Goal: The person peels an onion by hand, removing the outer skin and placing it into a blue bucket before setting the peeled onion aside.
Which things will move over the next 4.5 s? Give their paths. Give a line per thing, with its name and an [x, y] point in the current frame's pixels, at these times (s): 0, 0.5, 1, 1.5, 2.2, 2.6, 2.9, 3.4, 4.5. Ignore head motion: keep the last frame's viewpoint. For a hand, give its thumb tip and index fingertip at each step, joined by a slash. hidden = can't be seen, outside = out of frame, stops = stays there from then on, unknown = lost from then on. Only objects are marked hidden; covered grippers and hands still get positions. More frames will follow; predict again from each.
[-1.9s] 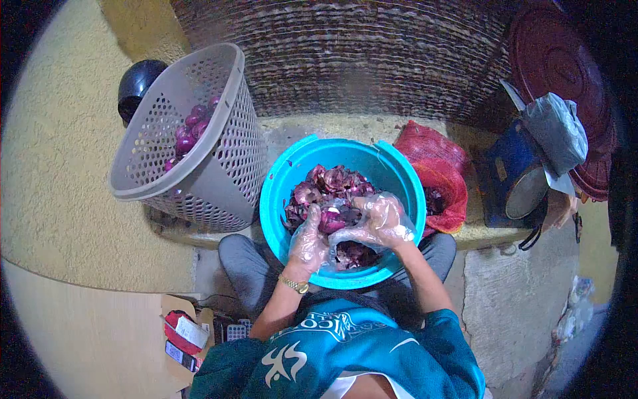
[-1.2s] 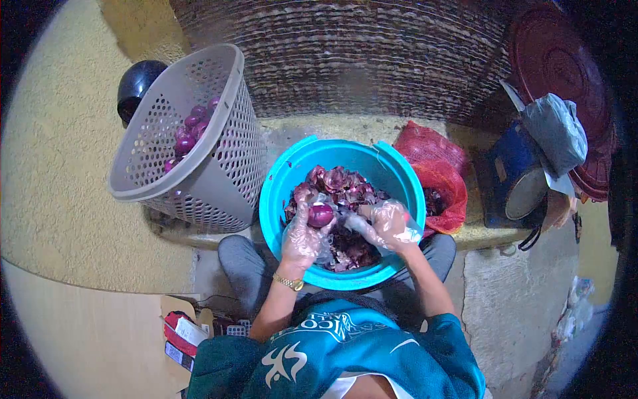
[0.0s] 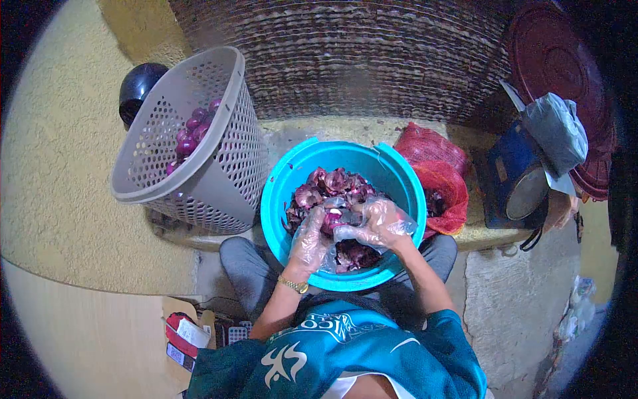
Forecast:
left hand: [317, 208]/[336, 202] [311, 205]/[328, 198] [310, 204]/[327, 198] [318, 208]/[337, 204] [306, 205]/[316, 195] [315, 209]/[328, 200] [319, 209]/[335, 203] [318, 207]/[331, 201] [307, 207]/[326, 200]
right hand: [340, 235]/[359, 217] [341, 244]/[356, 230] [341, 239]/[362, 217] [338, 239]/[357, 213] [346, 244]/[366, 233] [340, 239]/[362, 214] [338, 238]/[354, 211] [336, 241]/[357, 228] [334, 233]/[352, 207]

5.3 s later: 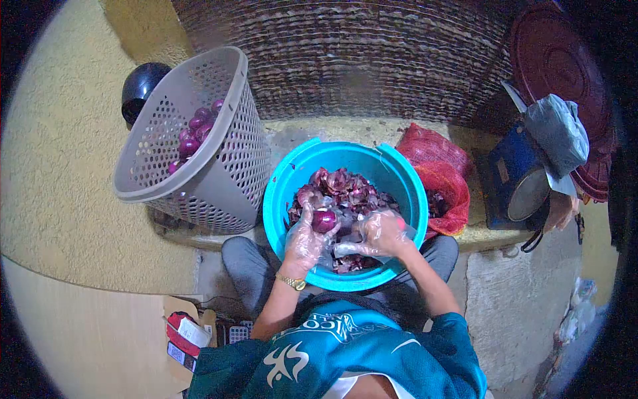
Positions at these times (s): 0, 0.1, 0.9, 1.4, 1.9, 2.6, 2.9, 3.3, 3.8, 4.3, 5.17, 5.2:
red onion: [323, 220] [321, 221] [331, 224] [331, 221] [326, 222] [330, 223] [332, 221] [329, 220] [331, 224] [333, 230] [339, 229] [338, 229]
left hand: [305, 204]/[319, 198] [303, 205]/[317, 199] [318, 210]/[336, 204] [317, 208]/[334, 202] [310, 207]/[326, 200] [315, 210]/[333, 204] [316, 209]/[334, 204] [314, 210]/[328, 202] [315, 210]/[338, 208] [315, 210]/[339, 210] [323, 212]/[345, 212] [323, 213]/[346, 212]
right hand: [343, 252]/[362, 235] [346, 256]/[367, 235] [340, 236]/[357, 210] [338, 237]/[353, 216] [344, 250]/[358, 237] [336, 240]/[358, 214] [334, 236]/[357, 217] [338, 244]/[353, 227] [344, 237]/[358, 210] [346, 240]/[356, 210] [343, 248]/[353, 215] [344, 248]/[353, 216]

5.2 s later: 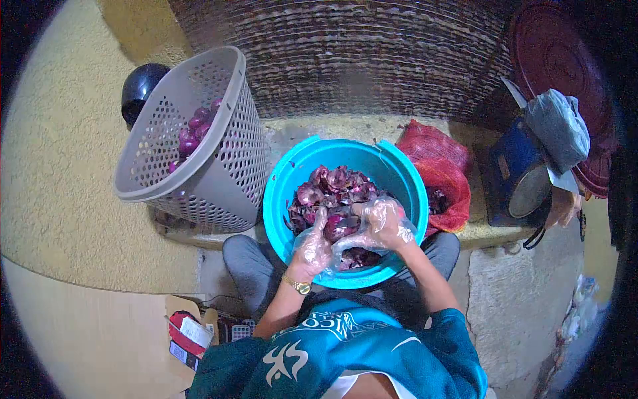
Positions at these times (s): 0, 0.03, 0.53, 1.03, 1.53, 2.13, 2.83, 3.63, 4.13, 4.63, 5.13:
red onion: [339, 226] [339, 226] [336, 225] [333, 224] [336, 223] [324, 219] [330, 220] [325, 218] [327, 219] stops
left hand: [323, 210]/[346, 209] [323, 210]/[346, 210] [321, 212]/[341, 211] [314, 206]/[339, 203] [321, 206]/[343, 204] [306, 202]/[324, 194] [318, 208]/[335, 203] [309, 205]/[327, 197] [308, 204]/[325, 197] [316, 208]/[334, 202] [315, 210]/[334, 202]
right hand: [344, 246]/[353, 213] [344, 246]/[353, 213] [340, 242]/[347, 221] [343, 239]/[357, 213] [343, 240]/[356, 214] [346, 242]/[361, 230] [336, 237]/[355, 209] [339, 241]/[352, 229] [348, 239]/[366, 218] [337, 237]/[356, 210] [336, 234]/[351, 223]

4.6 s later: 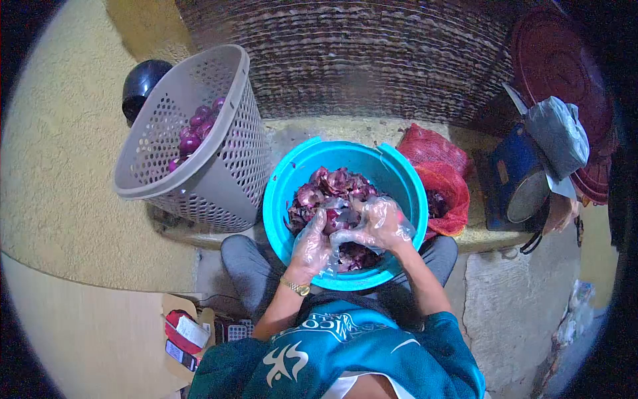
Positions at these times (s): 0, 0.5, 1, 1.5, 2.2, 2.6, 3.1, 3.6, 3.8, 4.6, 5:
small knife with pink handle: [364, 214] [362, 218] [381, 222] [365, 213] [365, 221] [380, 222] [366, 214] [366, 217] [366, 220] [372, 220] [368, 217]
left hand: [317, 209]/[336, 204] [316, 211]/[335, 204] [313, 208]/[323, 198] [320, 210]/[339, 204] [318, 211]/[335, 203] [309, 209]/[319, 199] [317, 210]/[337, 204] [318, 210]/[338, 206] [321, 214]/[337, 208] [314, 208]/[333, 205] [323, 212]/[339, 205]
right hand: [338, 239]/[357, 213] [337, 236]/[351, 226] [364, 234]/[383, 229] [338, 236]/[357, 211] [342, 238]/[354, 227] [356, 237]/[374, 227] [337, 240]/[359, 216] [339, 238]/[361, 222] [338, 237]/[360, 225] [350, 241]/[371, 220] [342, 238]/[363, 213]

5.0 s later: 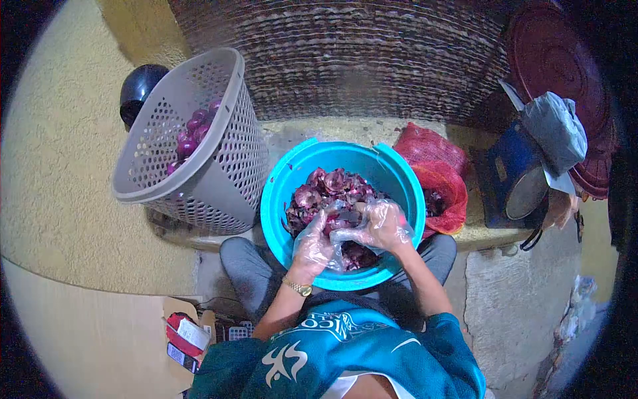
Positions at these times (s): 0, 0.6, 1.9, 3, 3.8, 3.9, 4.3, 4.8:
red onion: [335, 223] [333, 223] [333, 223] [323, 221] [330, 225] [331, 225] [319, 222] [328, 226]
left hand: [319, 212]/[335, 205] [318, 212]/[337, 206] [331, 223]/[334, 202] [306, 207]/[321, 201] [320, 216]/[331, 212] [315, 212]/[332, 210] [303, 207]/[322, 203] [312, 211]/[330, 208]
right hand: [340, 238]/[360, 212] [339, 233]/[351, 222] [336, 236]/[353, 213] [350, 249]/[372, 227] [337, 233]/[354, 221] [337, 233]/[355, 224] [350, 238]/[357, 228] [337, 241]/[358, 216]

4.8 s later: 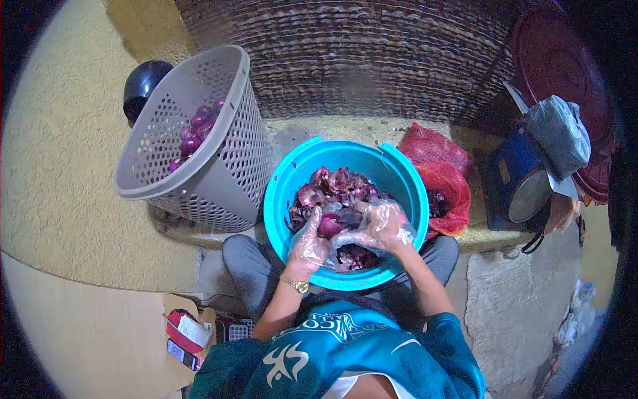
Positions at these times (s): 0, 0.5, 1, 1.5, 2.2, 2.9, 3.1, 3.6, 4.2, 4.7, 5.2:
red onion: [331, 225] [331, 226] [319, 220] [329, 227] [332, 227] [319, 219] [323, 222] stops
left hand: [316, 210]/[333, 207] [327, 222]/[336, 211] [299, 203]/[317, 197] [313, 208]/[330, 204] [317, 209]/[338, 209] [306, 207]/[314, 196] [304, 207]/[319, 199] [310, 208]/[329, 206] [316, 206]/[335, 208] [311, 200]/[330, 203] [309, 202]/[326, 198]
right hand: [340, 240]/[361, 216] [335, 235]/[355, 220] [346, 245]/[361, 235] [342, 241]/[365, 214] [335, 236]/[352, 227] [343, 239]/[363, 213] [330, 236]/[346, 207] [329, 236]/[346, 212] [333, 234]/[347, 213] [336, 242]/[351, 229] [342, 240]/[361, 213]

